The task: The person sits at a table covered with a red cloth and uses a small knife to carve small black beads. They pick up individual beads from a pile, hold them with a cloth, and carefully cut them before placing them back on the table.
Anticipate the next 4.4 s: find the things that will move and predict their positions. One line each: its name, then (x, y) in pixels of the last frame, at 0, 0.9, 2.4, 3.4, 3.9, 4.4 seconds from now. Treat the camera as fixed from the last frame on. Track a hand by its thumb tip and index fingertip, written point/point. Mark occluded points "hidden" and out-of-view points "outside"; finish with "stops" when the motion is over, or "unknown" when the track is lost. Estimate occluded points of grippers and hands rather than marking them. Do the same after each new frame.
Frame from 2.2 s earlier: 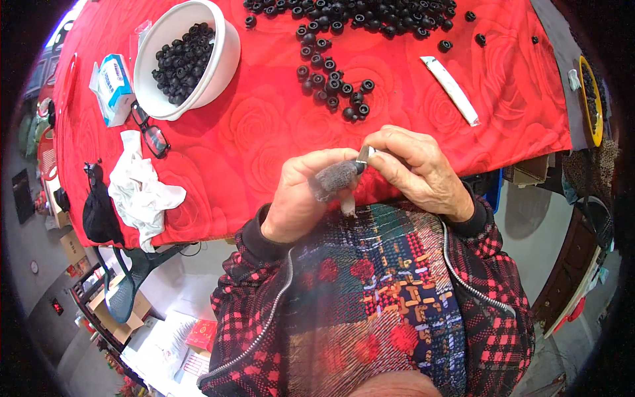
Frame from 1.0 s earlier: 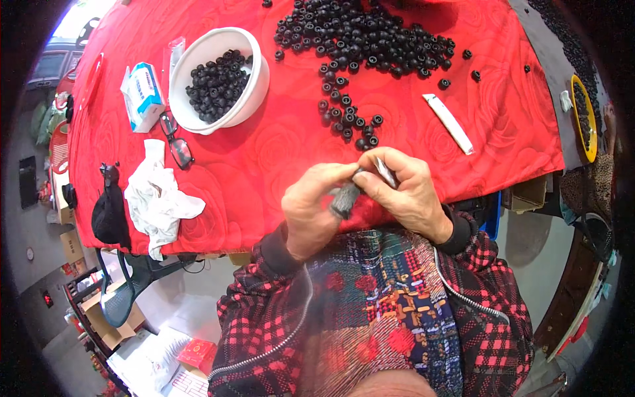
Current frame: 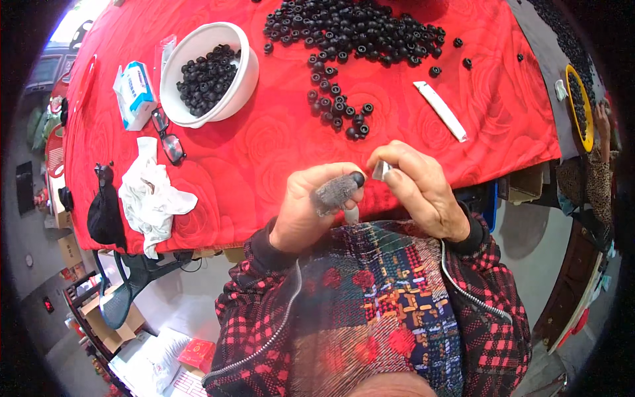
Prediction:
small knife with white-wrapped handle: (382, 171) (369, 165) (363, 174) (390, 201) (409, 173) (396, 171)
left hand: (345, 184)/(361, 170) (339, 176)/(360, 167) (342, 166)/(357, 165) (263, 141)/(282, 133) (281, 114)/(278, 103) (340, 133)/(343, 120)
right hand: (389, 174)/(377, 163) (375, 169)/(370, 163) (371, 178)/(368, 172) (364, 179)/(373, 176) (391, 158)/(398, 155) (382, 159)/(389, 155)

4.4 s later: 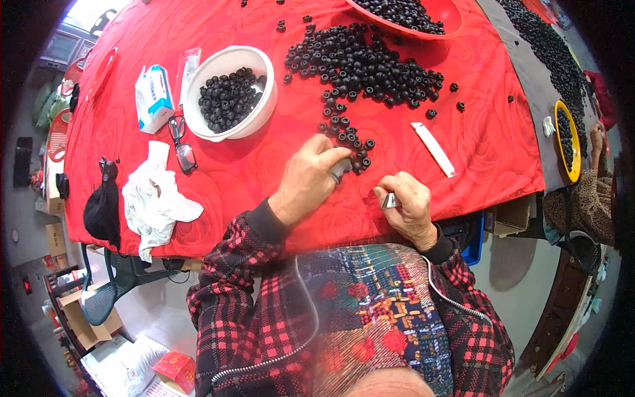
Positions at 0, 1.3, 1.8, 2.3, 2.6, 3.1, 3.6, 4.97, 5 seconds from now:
small knife with white-wrapped handle: (389, 200) (389, 205) (390, 225) (385, 189) (367, 187) stops
left hand: (342, 164)/(345, 153) (349, 203)/(358, 185) (351, 211)/(363, 201) (347, 206)/(356, 194) (346, 207)/(356, 193) (346, 204)/(356, 190) stops
right hand: (377, 190)/(384, 186) (358, 217)/(354, 196) (357, 219)/(357, 193) (378, 201)/(373, 184) (374, 194)/(369, 183) (371, 195)/(367, 186) stops

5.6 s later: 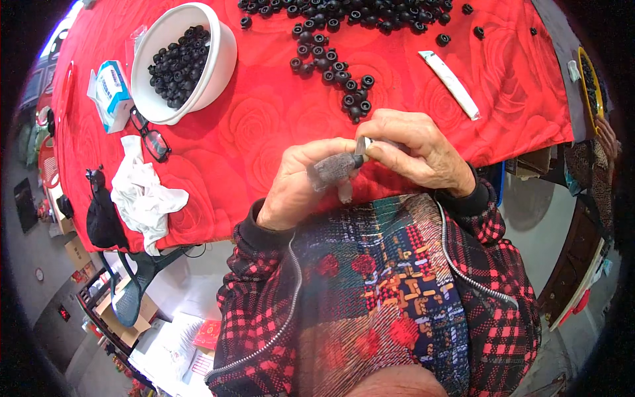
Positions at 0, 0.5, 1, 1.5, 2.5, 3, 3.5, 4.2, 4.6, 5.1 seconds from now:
small knife with white-wrapped handle: (364, 145) (365, 146) (364, 143) (365, 149) (385, 207) (371, 151) (372, 151) (390, 160) (411, 209) (389, 153)
small black bead: (357, 161) (358, 162) (356, 157) (356, 162) (358, 162) (359, 165) (361, 158) (351, 160) (363, 181) (364, 168)
left hand: (344, 161)/(361, 151) (342, 163)/(360, 151) (339, 156)/(357, 146) (344, 159)/(360, 154) (339, 163)/(359, 148) (341, 173)/(357, 149) (339, 160)/(351, 138) (330, 165)/(342, 148) (350, 186)/(367, 170) (349, 175)/(364, 157)
right hand: (373, 151)/(364, 143) (374, 152)/(366, 143) (372, 149)/(365, 140) (374, 159)/(370, 150) (372, 194)/(364, 170) (377, 163)/(373, 144) (376, 174)/(370, 157) (352, 176)/(350, 154) (365, 195)/(363, 176) (395, 164)/(385, 144)

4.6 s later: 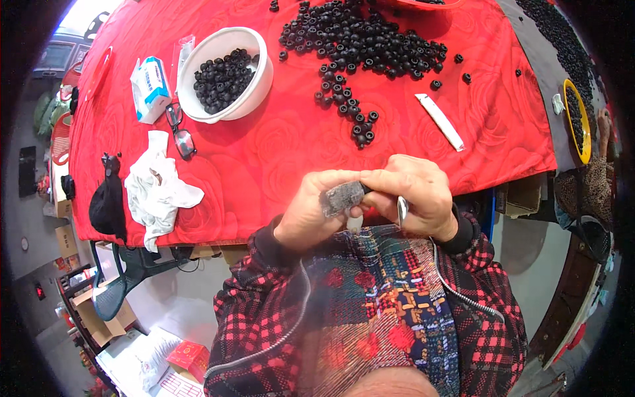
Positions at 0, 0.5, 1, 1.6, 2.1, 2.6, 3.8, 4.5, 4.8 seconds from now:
small knife with white-wrapped handle: (402, 209) (386, 166) (373, 163) (372, 166) (376, 178) (400, 160) (403, 180) (406, 177) (380, 165)
small black bead: (364, 188) (365, 180) (363, 176) (363, 178) (362, 167) hidden hidden hidden hidden
left hand: (353, 192)/(368, 182) (353, 183)/(366, 172) (351, 180)/(361, 165) (346, 175)/(361, 165) (347, 166)/(362, 171) (174, 87)/(169, 75) (356, 202)/(371, 179) (353, 186)/(369, 168) (351, 181)/(367, 169)
right hand: (365, 199)/(365, 178) (390, 175)/(383, 158) (380, 172)/(376, 159) (376, 178)/(374, 163) (359, 177)/(359, 155) (387, 149)/(392, 147) (368, 190)/(367, 165) (395, 192)/(392, 160) (387, 174)/(380, 161)

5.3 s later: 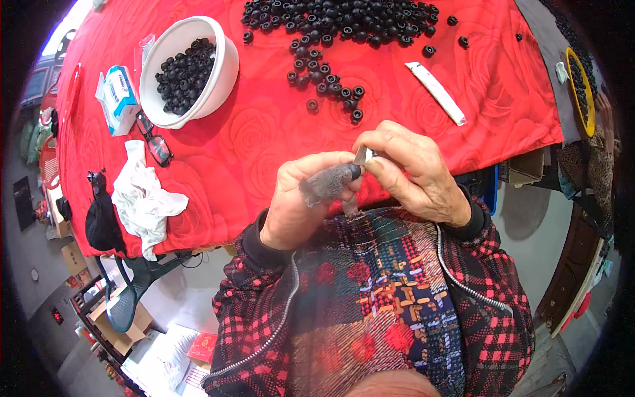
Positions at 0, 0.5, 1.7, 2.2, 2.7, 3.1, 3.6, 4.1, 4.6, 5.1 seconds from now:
small knife with white-wrapped handle: (364, 155) (356, 170) (386, 210) (366, 151) (360, 151) (362, 151) (359, 152) (364, 170) (384, 174) (399, 148)
small black bead: (354, 171) (343, 157) (351, 170) (345, 164) (348, 164) (351, 164) (351, 163) (346, 161) hidden hidden
left hand: (333, 173)/(354, 157) (327, 162)/(346, 150) (340, 177)/(355, 159) (340, 175)/(347, 155) (341, 175)/(348, 154) (337, 169)/(347, 152) (334, 170)/(347, 154) (347, 175)/(356, 158) (270, 135)/(281, 123) (244, 97)/(227, 83)
right hand: (372, 164)/(364, 148) (362, 181)/(364, 167) (360, 183)/(352, 164) (375, 160)/(365, 145) (369, 162)/(363, 146) (370, 162)/(364, 145) (368, 166)/(360, 150) (359, 171)/(348, 145) (358, 154)/(364, 149) (380, 137)/(386, 132)

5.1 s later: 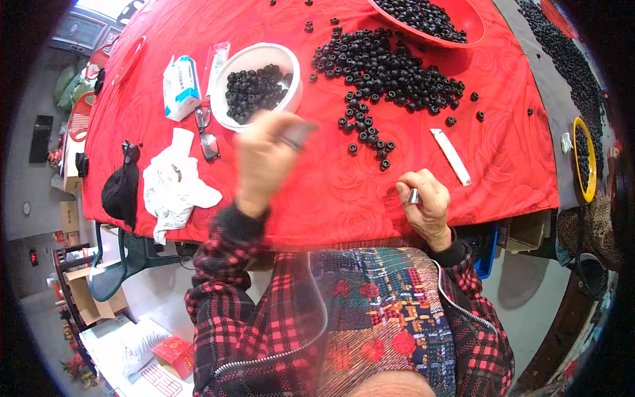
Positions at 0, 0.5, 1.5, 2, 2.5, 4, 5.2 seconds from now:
small knife with white-wrapped handle: (413, 197) (406, 198) (418, 220) (415, 247) (395, 193) (390, 189) (403, 215)
small black bead: (352, 149) (358, 144) (387, 205) (385, 208) (380, 200) (381, 196) (381, 193)
left hand: (302, 127)/(292, 111) (362, 150)/(354, 137) (378, 208)/(388, 206) (375, 212)/(389, 202) (369, 209)/(383, 192) (367, 197)/(380, 188) (375, 208)/(384, 203)
right hand: (399, 185)/(405, 181) (395, 188)/(401, 183) (383, 215)/(385, 194) (384, 223)/(393, 201) (399, 200)/(395, 186) (395, 196)/(393, 184) (378, 204)/(380, 180)

